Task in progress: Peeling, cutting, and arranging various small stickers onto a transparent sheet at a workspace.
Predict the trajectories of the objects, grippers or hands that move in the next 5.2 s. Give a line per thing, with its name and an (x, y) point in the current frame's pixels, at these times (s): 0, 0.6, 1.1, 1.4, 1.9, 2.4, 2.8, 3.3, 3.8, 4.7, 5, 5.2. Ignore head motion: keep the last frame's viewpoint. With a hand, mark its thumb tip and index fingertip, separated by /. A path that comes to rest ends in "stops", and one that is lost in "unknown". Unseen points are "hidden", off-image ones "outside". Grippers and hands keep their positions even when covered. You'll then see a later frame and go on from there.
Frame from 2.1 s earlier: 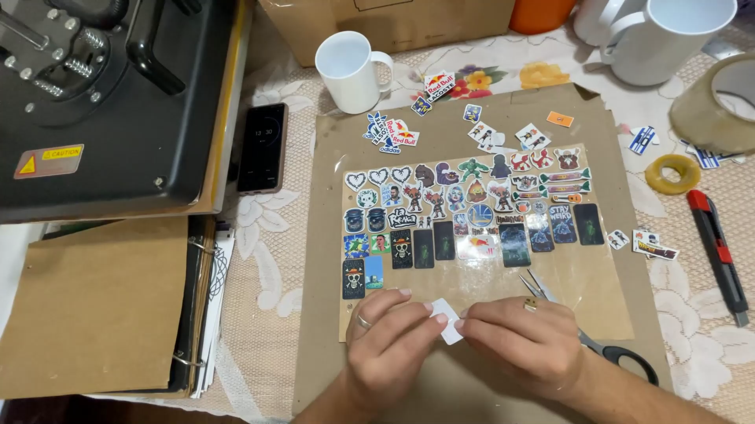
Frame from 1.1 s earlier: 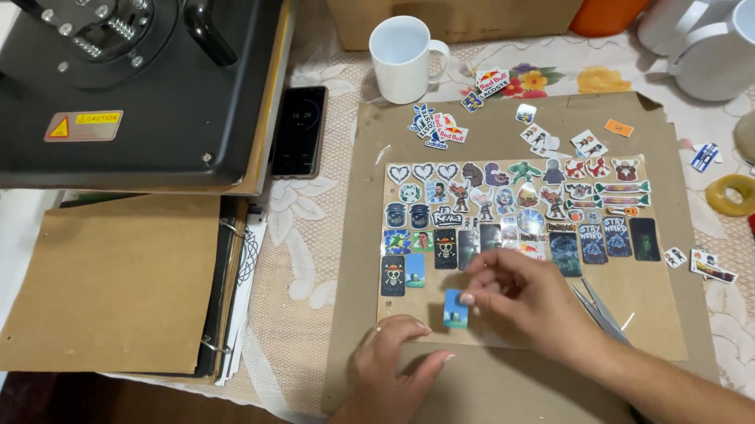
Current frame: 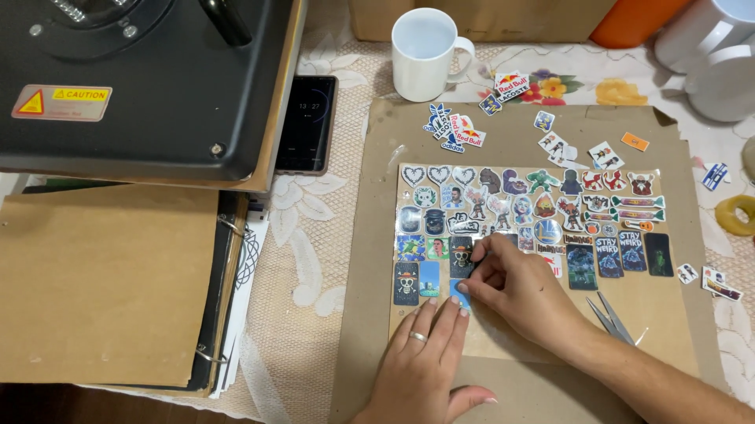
blue rectangular landscape sticker: (459, 293) (459, 293) (466, 289) (440, 300) stops
narrow red sticker with white back: hidden hidden hidden hidden (570, 165) (570, 165) (570, 165) (570, 165) (570, 165) (570, 165) (567, 169) (576, 181)
elongated black and yellow logo sticker: (723, 289) (723, 289) (723, 289) (723, 289) (723, 289) (721, 287) (728, 293) (709, 301) stops
left hand: (494, 401)/(464, 312) (496, 402)/(463, 312) (496, 390)/(468, 297) (485, 382)/(471, 296) (545, 399)/(539, 338) (536, 374)/(535, 347) (533, 373)/(532, 359) outside/(506, 362) (457, 402)/(467, 368) (524, 169)/(532, 161) (537, 176)/(538, 177) (536, 176)/(536, 174)
right hand: (464, 285)/(476, 267) (466, 285)/(480, 276) outside (632, 333)/(617, 312) (650, 324)/(643, 313) (732, 304)/outside (748, 309)/outside outside (734, 273)/(726, 224) (748, 238)/outside stops

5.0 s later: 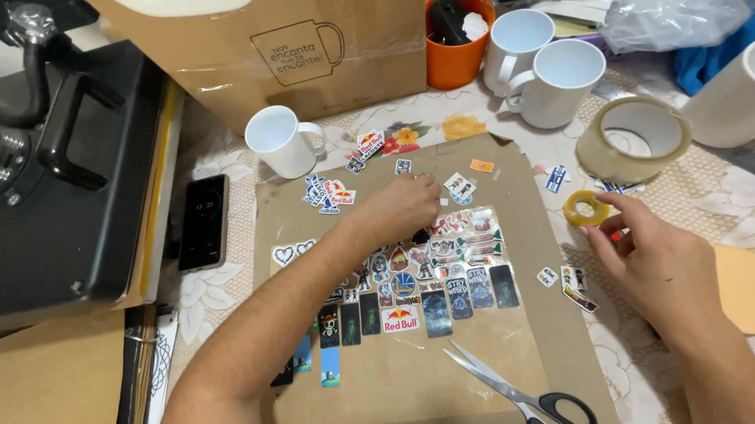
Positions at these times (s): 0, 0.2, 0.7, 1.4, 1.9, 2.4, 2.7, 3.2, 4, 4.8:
narrow red sticker with white back: (442, 201) (443, 214) (444, 262) outside (448, 410) (410, 398) (292, 388) (312, 350) hidden hidden
left hand: (423, 213)/(424, 213) (423, 213)/(423, 211) (433, 244)/(443, 246) outside outside (382, 418)/(386, 388) (292, 398)/(281, 401) (328, 419)/(300, 386) outside/(313, 361) outside/(318, 347)
right hand: (595, 234)/(601, 202) (593, 237)/(597, 202) (534, 285)/(528, 252) (452, 334)/(463, 313) (460, 312)/(435, 300) (427, 395)/(428, 374) (306, 366)/(316, 367) (310, 337)/(323, 338) (310, 337)/(320, 340) (509, 271)/(510, 253)

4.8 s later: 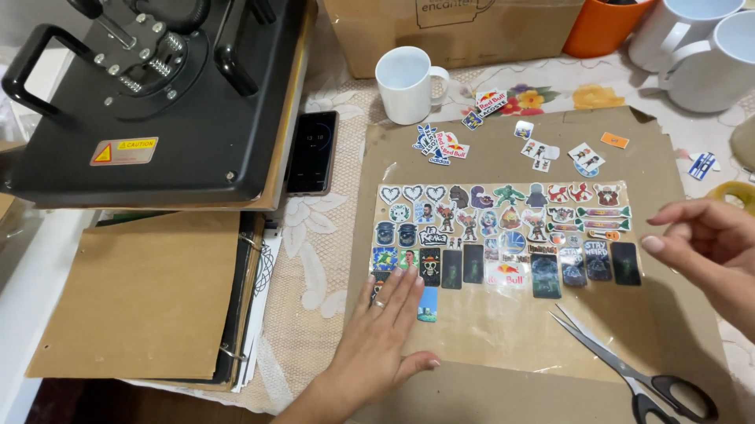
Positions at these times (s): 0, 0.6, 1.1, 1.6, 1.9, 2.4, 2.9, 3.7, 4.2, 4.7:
strip of clear tape: hidden hidden hidden hidden hidden (374, 107) (376, 91) (563, 223) (564, 220) (566, 211)
left hand: (443, 358)/(422, 281) (444, 352)/(422, 267) (473, 333)/(467, 257) (405, 206)/(389, 150) (347, 89)/(362, 105) (369, 95)/(368, 96) (365, 87)/(363, 86) (532, 227)/(527, 224) (539, 223)/(536, 218) (530, 198)/(536, 194)
right hand: (648, 241)/(653, 223) (744, 211)/(749, 217) (687, 234)/(685, 235) (656, 246)/(660, 247) (657, 243)/(659, 246) (558, 207)/(560, 197) (409, 99)/(406, 97) (590, 237)/(574, 202) (592, 231)/(589, 185) (601, 225)/(603, 220)

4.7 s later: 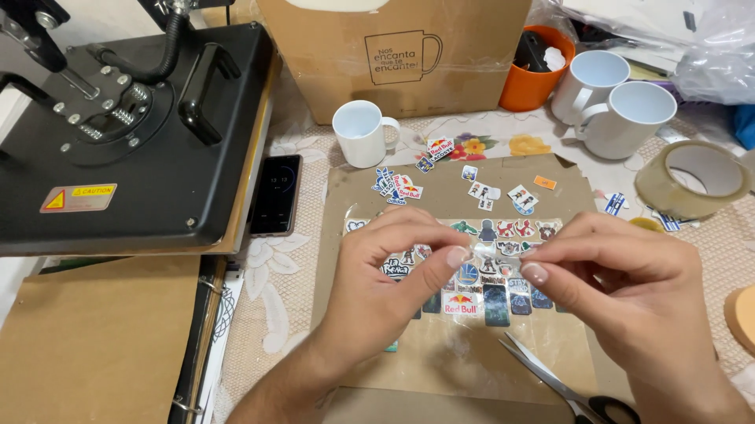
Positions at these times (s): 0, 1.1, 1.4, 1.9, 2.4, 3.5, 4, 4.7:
strip of clear tape: (495, 259) (508, 280) (512, 286) (508, 269) (510, 275) (506, 257) (514, 254) (499, 255)
left hand: (463, 251)/(469, 246) (472, 303)/(481, 293) (475, 284)/(485, 304) (475, 289)/(479, 282) (477, 281)/(471, 218) (466, 261)/(467, 238) (447, 253)/(482, 256) (451, 261)/(472, 259)
right hand: (527, 269)/(528, 265) (545, 271)/(534, 285) (558, 280)/(541, 290) (541, 274)/(538, 267) (533, 303)/(538, 268) (542, 274)/(539, 254) (555, 255)/(549, 240) (543, 269)/(536, 246)

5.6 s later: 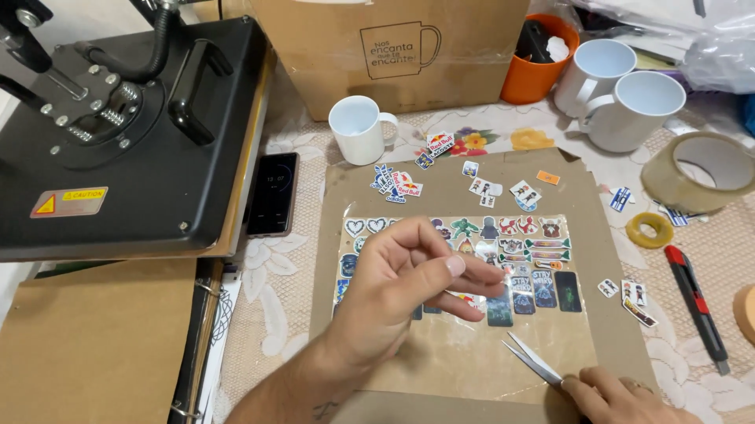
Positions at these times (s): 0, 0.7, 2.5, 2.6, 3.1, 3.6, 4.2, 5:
black-handled scissors: (557, 379) (569, 396) hidden (552, 378) (547, 359) (546, 370) stops
strip of clear tape: (507, 279) (517, 284) (500, 269) (502, 266) (504, 289) (511, 309) (503, 298) (543, 308)
left hand: (461, 262)/(447, 272) (478, 278)/(464, 288) (499, 320)/(484, 317) (499, 311)/(482, 316) (468, 291)/(463, 295) (482, 313)/(476, 308) (512, 395)/(502, 405) (497, 334)/(502, 327)
right hand: (578, 420)/(564, 384) (624, 418)/(606, 385) unknown

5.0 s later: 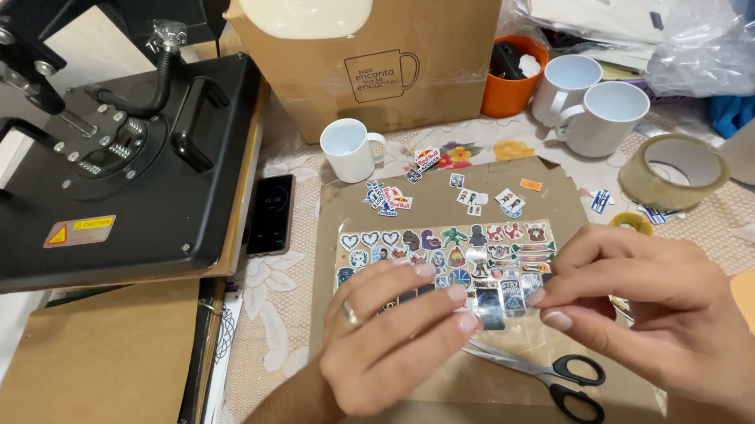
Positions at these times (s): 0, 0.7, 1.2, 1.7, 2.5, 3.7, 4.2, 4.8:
strip of clear tape: (507, 302) (505, 301) (506, 300) (502, 280) (494, 263) (482, 260) stops
left hand: (464, 326)/(467, 320) (475, 310)/(461, 267) (471, 337)/(482, 281) (466, 307)/(478, 270) (474, 295)/(476, 258) (448, 263)/(458, 258) stops
right hand: (546, 319)/(534, 307) (540, 314)/(535, 292) (538, 305)/(539, 298) (529, 286)/(529, 277) (512, 270)/(513, 262) (510, 261)/(510, 255) (509, 291)/(519, 238) (515, 263)/(493, 254)

